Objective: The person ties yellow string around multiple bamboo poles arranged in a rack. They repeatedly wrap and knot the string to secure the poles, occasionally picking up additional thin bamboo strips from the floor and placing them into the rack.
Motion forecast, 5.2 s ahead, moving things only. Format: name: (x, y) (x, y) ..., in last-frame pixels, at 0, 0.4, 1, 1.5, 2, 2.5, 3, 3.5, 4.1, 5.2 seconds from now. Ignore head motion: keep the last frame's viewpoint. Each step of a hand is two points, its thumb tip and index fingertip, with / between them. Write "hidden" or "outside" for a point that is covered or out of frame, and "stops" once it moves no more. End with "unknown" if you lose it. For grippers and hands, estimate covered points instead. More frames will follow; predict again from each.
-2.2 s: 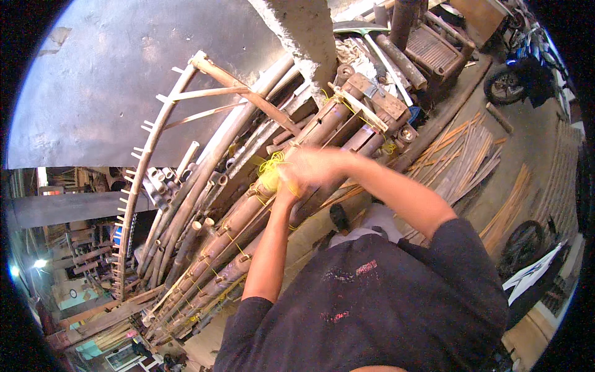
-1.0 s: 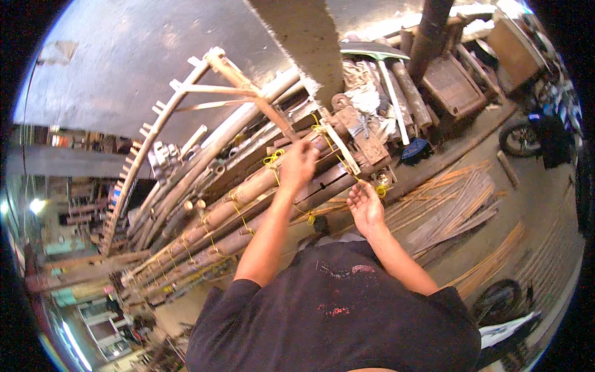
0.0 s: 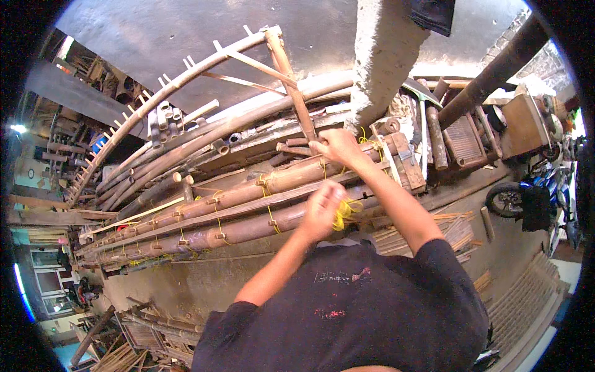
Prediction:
long thin bamboo strip: (251, 205) (251, 205) (251, 205) (251, 205) (273, 211) (292, 267) (262, 231) (257, 222) (279, 253) hidden
long thin bamboo strip: hidden hidden hidden hidden hidden hidden hidden (342, 309) (349, 318) (234, 275)
yellow string with bundled ends: (335, 193) (328, 191) (329, 193) (331, 195) (325, 204) stops
left hand: (341, 193)/(343, 196) (366, 229)/(362, 225) (366, 230)/(361, 226) (350, 234)/(350, 224) (210, 236)/(203, 229) (265, 280)/(258, 275) (257, 244)/(255, 245) (251, 238)/(250, 234) (277, 265)/(278, 259) (163, 290)/(164, 289)
right hand: (315, 145)/(327, 145) (312, 143)/(321, 141) (314, 145)/(320, 146) (321, 173)/(324, 154) (362, 193)/(370, 182) (351, 287)/(354, 282) (303, 305)/(307, 307) (340, 307)/(342, 311) (340, 322)/(341, 322) (361, 256)/(347, 236)

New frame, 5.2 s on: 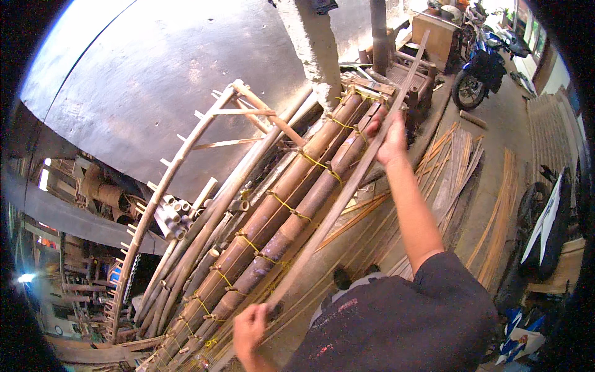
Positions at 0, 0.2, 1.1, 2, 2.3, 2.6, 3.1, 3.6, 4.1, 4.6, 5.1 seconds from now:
long thin bamboo strip: (330, 219) (262, 229) (284, 203) (278, 208) stops
yellow string with bundled ends: (344, 125) (344, 125) (344, 125) (355, 126) (314, 138) (351, 121) (341, 126) stops
yellow string with bundled ends: (318, 164) (318, 164) (318, 164) (318, 164) (318, 164) (318, 164) (318, 164) (318, 164) (318, 164) (322, 140) (325, 121)
left hand: (263, 307)/(263, 311) (199, 322)/(197, 326) (324, 144)/(318, 144) (340, 139)/(334, 139) (340, 139)/(333, 138) (339, 135)/(338, 140) (316, 119)/(310, 124) (362, 114)/(357, 115) (360, 111)/(359, 113) (327, 99)/(323, 105) (315, 177)/(308, 180)
right hand: (393, 114)/(375, 112) (299, 178)/(295, 180) (368, 208)/(369, 216) (365, 125)/(362, 128) (313, 134)/(315, 134) (355, 147)/(362, 151) (369, 141)/(370, 147) (368, 93)/(362, 100) (380, 105)/(384, 112) (401, 115)/(398, 121) (339, 162)/(333, 168)

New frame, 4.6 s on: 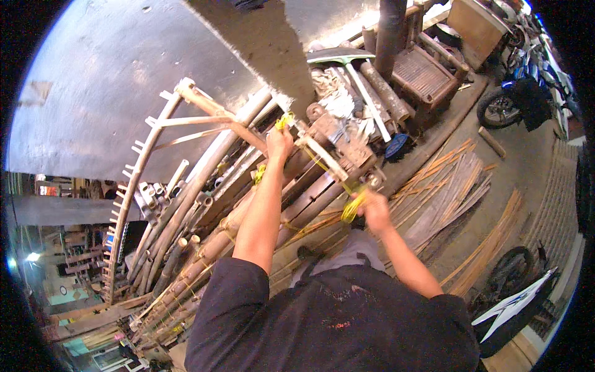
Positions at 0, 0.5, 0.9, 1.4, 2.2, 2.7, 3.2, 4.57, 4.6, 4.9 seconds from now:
yellow string with bundled ends: (242, 240) (240, 239) (237, 243) (262, 248) (201, 249) (234, 255) (251, 234) (221, 256) stops
yellow string with bundled ends: (209, 265) (209, 265) (209, 265) (209, 265) (209, 265) (209, 265) (209, 265) (213, 269) (212, 269) (191, 289)
left hand: (283, 129)/(280, 131) (245, 240)/(240, 238) (247, 236)/(245, 236) (247, 240)/(243, 241) (245, 237)/(248, 237) (219, 223)/(227, 220) (197, 192)/(203, 197) (197, 227)/(200, 225) (202, 227)/(204, 225) (191, 273)/(193, 268)
right hand: (368, 200)/(361, 204) (262, 245)/(255, 250) (254, 241)/(246, 245) (287, 263)/(287, 264) (207, 219)/(220, 211) (253, 281)/(266, 282) (408, 303)/(405, 293) (242, 296)/(247, 292) (241, 298)/(245, 294) (216, 298)/(212, 297)

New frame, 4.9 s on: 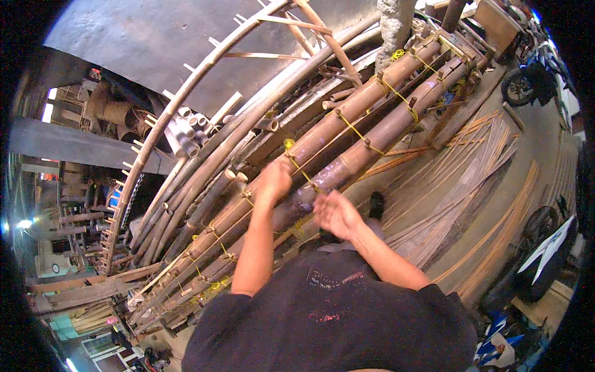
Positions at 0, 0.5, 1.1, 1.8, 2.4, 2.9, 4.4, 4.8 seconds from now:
yellow string with bundled ends: (305, 175) (260, 150) (300, 179) (297, 173) (297, 173) (297, 173) (297, 173) hidden
yellow string with bundled ends: (248, 199) (248, 199) (248, 199) (248, 199) (246, 219) (257, 208) stops
yellow string with bundled ends: (221, 244) (221, 244) (221, 244) (210, 207) (220, 228) (227, 245) (230, 234) (230, 234)
yellow string with bundled ends: hidden hidden hidden hidden hidden (189, 267) (199, 266) (208, 264)
left hand: (296, 160)/(293, 159) (297, 168)/(298, 165) (275, 133)/(272, 135) (260, 199)/(260, 194) (237, 162)/(240, 163) (232, 235)/(226, 226) (199, 260)/(197, 253) (207, 252)/(205, 245)
right hand: (339, 192)/(330, 194) (271, 151)/(280, 157) (309, 229)/(314, 220) (235, 180)/(247, 172) (264, 249)/(274, 247) (217, 250)/(213, 250) (222, 285)/(227, 282) (224, 276)/(229, 274)

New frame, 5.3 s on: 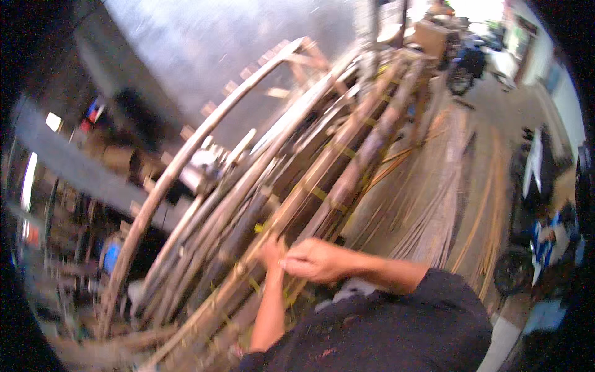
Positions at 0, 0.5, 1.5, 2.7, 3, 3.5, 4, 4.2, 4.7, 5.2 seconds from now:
yellow string with bundled ends: (279, 246) (252, 233) (285, 236) (285, 236) (285, 236) (285, 236) (285, 236) (285, 236) hidden hidden
yellow string with bundled ends: hidden hidden (217, 305) (223, 315) (225, 317) (199, 305) (220, 316) stops
yellow string with bundled ends: hidden hidden hidden hidden (190, 336) (190, 336) (190, 336) (190, 336) (193, 332) (203, 341)
left hand: (286, 236)/(281, 235) (281, 233)/(281, 230) (248, 273)/(244, 271) (222, 250)/(222, 251) (224, 307)/(219, 300) (222, 304)/(224, 298) (197, 273)/(202, 272) (207, 277)/(207, 274) (212, 326)/(206, 321) (204, 325)/(207, 325)
right hand: (281, 269)/(297, 271) (251, 217)/(259, 221) (285, 283)/(281, 289) (265, 320)/(267, 312) (249, 316)/(246, 320) (193, 293)/(204, 295) (243, 343)/(253, 341) (242, 344)/(245, 339) (174, 334)/(180, 335) (215, 363)/(226, 360)

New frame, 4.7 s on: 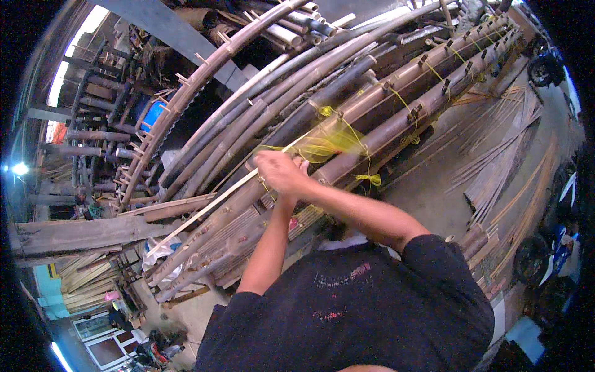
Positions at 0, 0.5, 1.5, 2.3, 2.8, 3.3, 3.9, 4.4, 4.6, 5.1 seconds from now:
long thin bamboo strip: hidden hidden hidden hidden hidden hidden (481, 172) (486, 171) (498, 153) (528, 126)
yellow string with bundled ends: (311, 149) (313, 171) (318, 162) hidden hidden hidden hidden hidden hidden hidden
yellow string with bundled ends: hidden (265, 187) (194, 209) (271, 199) (365, 155) hidden hidden hidden hidden hidden
left hand: (306, 167)/(297, 161) (303, 160)/(302, 163) (273, 192)/(272, 187) (252, 151)/(248, 152) (372, 114)/(364, 105) (470, 155)/(467, 150) (464, 169)/(457, 168) (465, 171)/(458, 172) (477, 161)/(471, 160) (512, 137)/(505, 142)
right hand: (263, 161)/(267, 168) (311, 214)/(324, 212) (224, 192)/(232, 186) (279, 243)/(284, 238) (424, 233)/(425, 232) (468, 208)/(465, 210) (467, 181)/(467, 186) (469, 180)/(470, 182) (473, 170)/(473, 170) (482, 165)/(476, 165)

